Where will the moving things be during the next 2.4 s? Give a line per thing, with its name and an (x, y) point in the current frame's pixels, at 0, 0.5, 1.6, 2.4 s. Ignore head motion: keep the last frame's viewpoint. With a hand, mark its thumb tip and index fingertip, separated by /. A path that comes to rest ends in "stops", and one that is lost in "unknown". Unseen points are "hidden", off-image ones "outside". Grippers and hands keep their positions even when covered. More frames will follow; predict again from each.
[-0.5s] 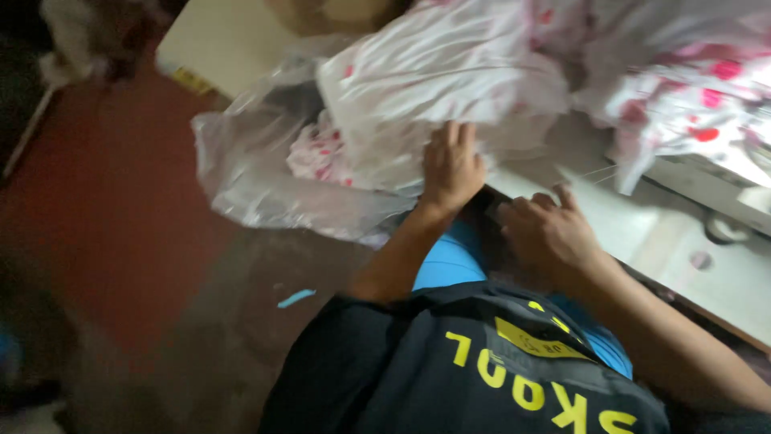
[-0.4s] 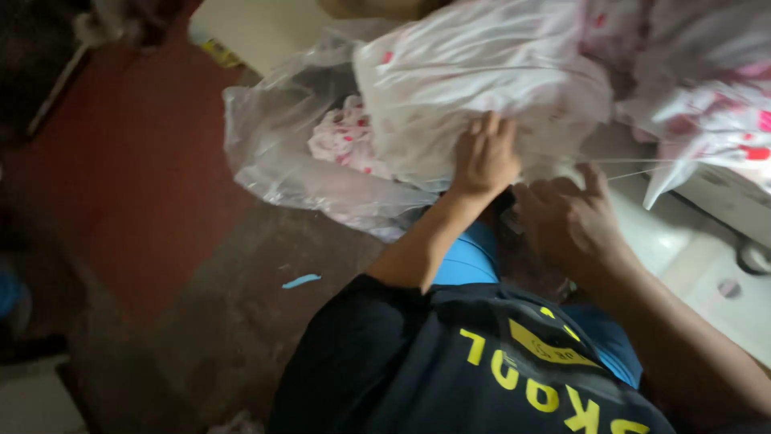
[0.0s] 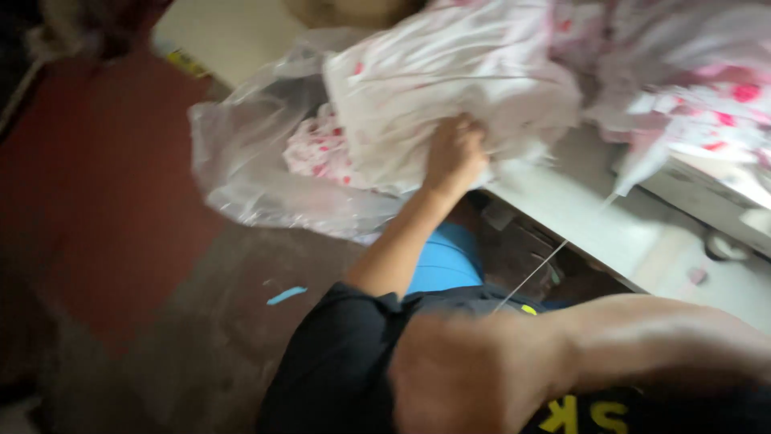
white garment with pink trim: (448, 87) (448, 87) (448, 87) (468, 74)
left hand: (480, 149)/(480, 142) (468, 159)/(469, 153) (456, 9)/outside (463, 120)/(464, 123)
right hand: (428, 418)/(458, 404) (472, 211)/(479, 212) (622, 266)/(622, 255) (551, 140)/(557, 109)

